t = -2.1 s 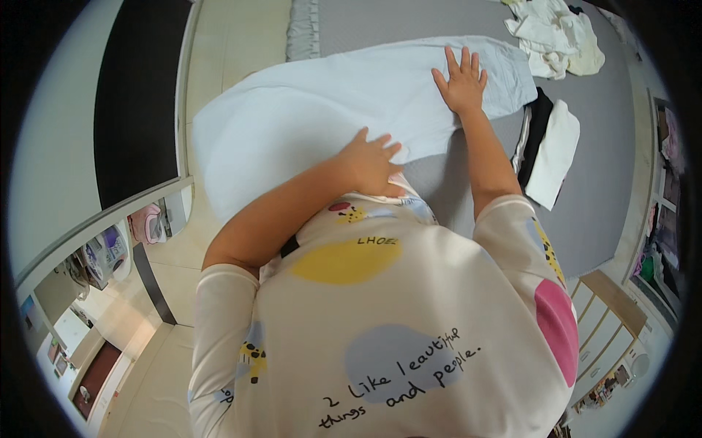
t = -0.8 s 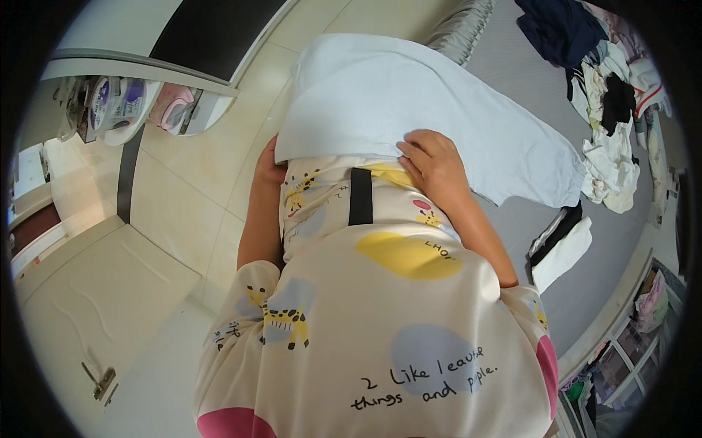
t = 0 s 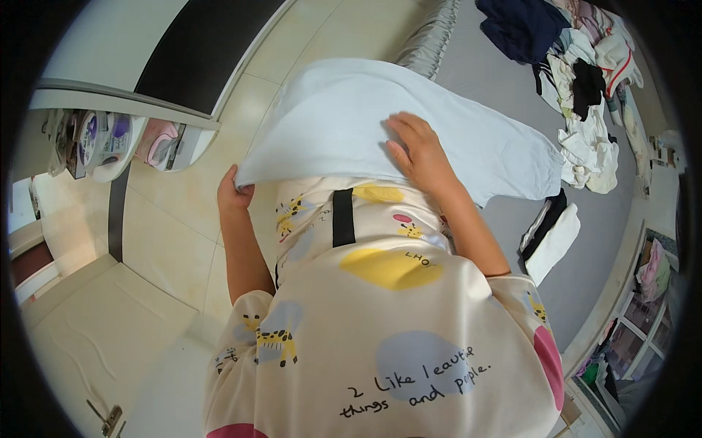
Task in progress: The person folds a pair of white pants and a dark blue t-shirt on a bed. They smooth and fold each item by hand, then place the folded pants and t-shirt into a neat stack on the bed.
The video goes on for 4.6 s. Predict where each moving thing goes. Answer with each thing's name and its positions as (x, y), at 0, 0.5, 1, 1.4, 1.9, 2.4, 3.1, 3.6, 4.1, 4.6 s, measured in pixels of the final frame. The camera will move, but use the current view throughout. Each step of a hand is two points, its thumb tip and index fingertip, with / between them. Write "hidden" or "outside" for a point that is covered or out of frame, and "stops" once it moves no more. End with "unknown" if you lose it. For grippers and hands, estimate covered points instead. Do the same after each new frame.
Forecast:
white pants: (406, 129) (413, 135) (408, 132) (394, 127) (414, 132) (412, 133) (412, 135) (468, 142) (446, 142) (446, 144)
left hand: (234, 164)/(234, 161) (386, 177)/(395, 159) (385, 193)/(384, 174) (366, 158)/(363, 134) (285, 106)/(293, 115) (273, 160)/(296, 162) (191, 140)/(201, 132) (498, 102)/(495, 92) (361, 73)/(346, 63) (361, 54)/(355, 56)
right hand: (393, 145)/(393, 125) (398, 68)/(402, 58) (414, 100)/(417, 87) (365, 141)/(370, 108) (387, 119)/(400, 93) (388, 117)/(397, 90) (346, 137)/(349, 113) (362, 162)/(356, 141) (350, 189)/(347, 183) (347, 179)/(358, 183)

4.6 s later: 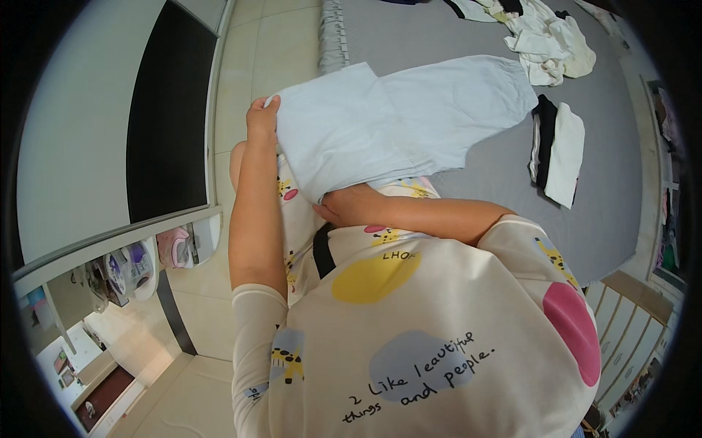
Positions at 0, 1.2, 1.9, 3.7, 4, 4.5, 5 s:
white pants: (395, 126) (392, 121) (390, 123) (406, 116) (443, 77) (467, 100) (475, 95)
left hand: (278, 96)/(276, 100) (352, 202)/(358, 181) (336, 210)/(345, 189) (300, 155)/(312, 140) (297, 152)/(306, 144) (298, 158)/(303, 152) (398, 113)/(399, 118)
right hand: (319, 214)/(334, 209) (396, 127)/(408, 136) (404, 140)/(414, 143) (341, 182)/(331, 143) (490, 77)/(473, 74) (522, 111)/(522, 110) (485, 86)/(504, 68)

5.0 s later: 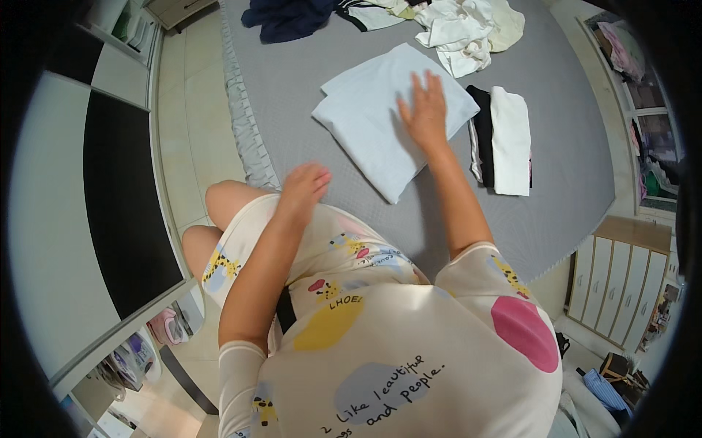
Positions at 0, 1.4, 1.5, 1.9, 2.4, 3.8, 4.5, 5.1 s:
white pants: (393, 115) (350, 124) (351, 123) (380, 112) (387, 116) (388, 128) stops
left hand: (316, 165)/(321, 166) (296, 141)/(294, 133) (307, 134)/(305, 123) (406, 134)/(392, 105) (425, 155)/(423, 130) (361, 166)/(359, 160) (376, 164)/(370, 144) (397, 207)/(413, 172)
right hand: (402, 101)/(417, 75) (322, 107)/(322, 86) (331, 127)/(329, 105) (366, 193)/(365, 182) (429, 170)/(427, 169) (381, 95)/(391, 71) (382, 95)/(392, 72) (354, 109)/(350, 83)

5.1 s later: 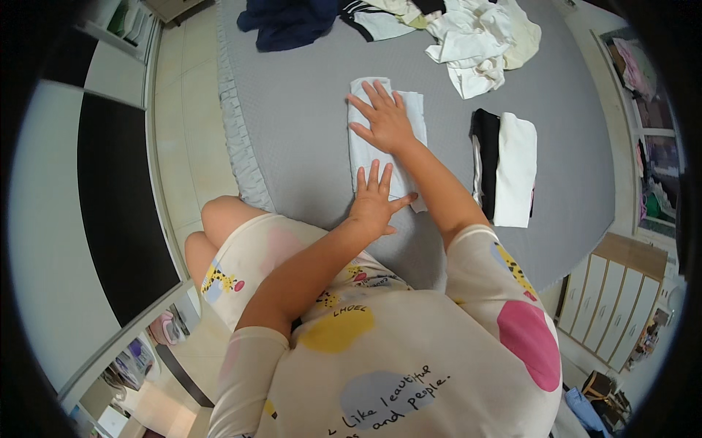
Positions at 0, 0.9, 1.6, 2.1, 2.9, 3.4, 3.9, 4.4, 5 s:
white pants: (387, 148) (391, 146) (376, 154) (355, 193) (428, 173) (443, 227) (517, 282) (529, 252) (533, 260)
left hand: (394, 231)/(414, 196) (374, 197)/(366, 166) (309, 159)/(314, 159) (330, 178)/(335, 174) (316, 169)/(320, 167) (315, 168)/(319, 167) (311, 167)/(316, 166) stops
right hand: (356, 127)/(353, 98) (414, 170)/(434, 153) (385, 167)/(385, 154) (373, 207)/(365, 185) (450, 190)/(452, 178) (466, 242)/(462, 229) (512, 298)/(512, 293) (531, 263)/(542, 268) (505, 265)/(523, 269)

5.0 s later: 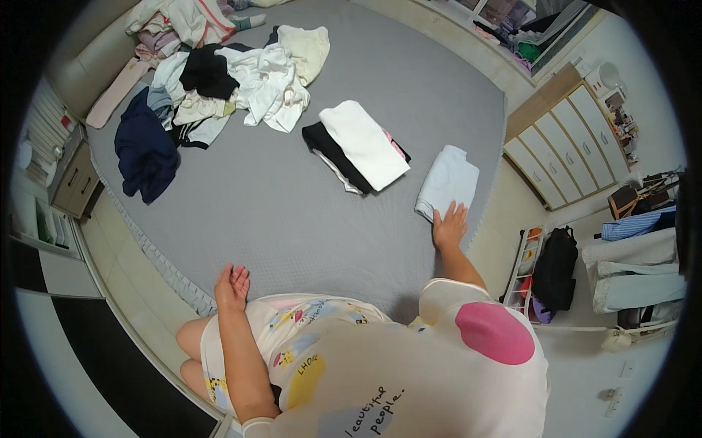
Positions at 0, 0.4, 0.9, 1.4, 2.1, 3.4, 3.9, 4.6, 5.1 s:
dark blue t-shirt: (145, 149) (145, 149) (145, 149) (145, 149) (143, 150) (243, 212) (230, 291) (208, 337) (203, 223)
left hand: (227, 267)/(231, 265) (226, 262)/(230, 260) (226, 259)/(229, 256) (254, 264)/(229, 250) (274, 258)/(239, 235) (205, 276)/(206, 270) (180, 288)/(192, 273) (160, 417)/(141, 393) (91, 228)/(93, 232)
right hand: (434, 212)/(453, 201) (421, 233)/(445, 224) (334, 259)/(342, 236) (242, 220)/(232, 216) (175, 150)/(184, 147) (253, 174)/(258, 163) (240, 320)/(255, 311) (370, 182)/(347, 174) (245, 62)/(253, 71)

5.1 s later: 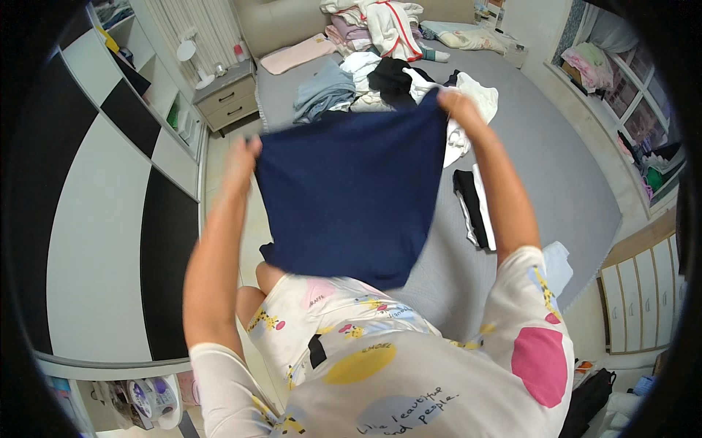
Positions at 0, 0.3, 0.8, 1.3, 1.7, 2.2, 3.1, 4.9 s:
dark blue t-shirt: (349, 197) (364, 70) (338, 179) (350, 189) (349, 189) (344, 192) (352, 195) (337, 214)
left hand: (250, 142)/(247, 147) (204, 39)/(205, 30) (281, 231)/(288, 234) (333, 270)/(325, 251) (329, 280)/(317, 260) (334, 276)/(326, 262) (312, 263)/(305, 255) (266, 295)/(263, 282)
right hand: (435, 96)/(438, 106) (530, 24)/(521, 21) (441, 237)/(436, 231) (405, 254)/(407, 235) (415, 245)/(416, 233) (412, 235)/(413, 208) (458, 253)/(458, 235) (461, 277)/(456, 256)

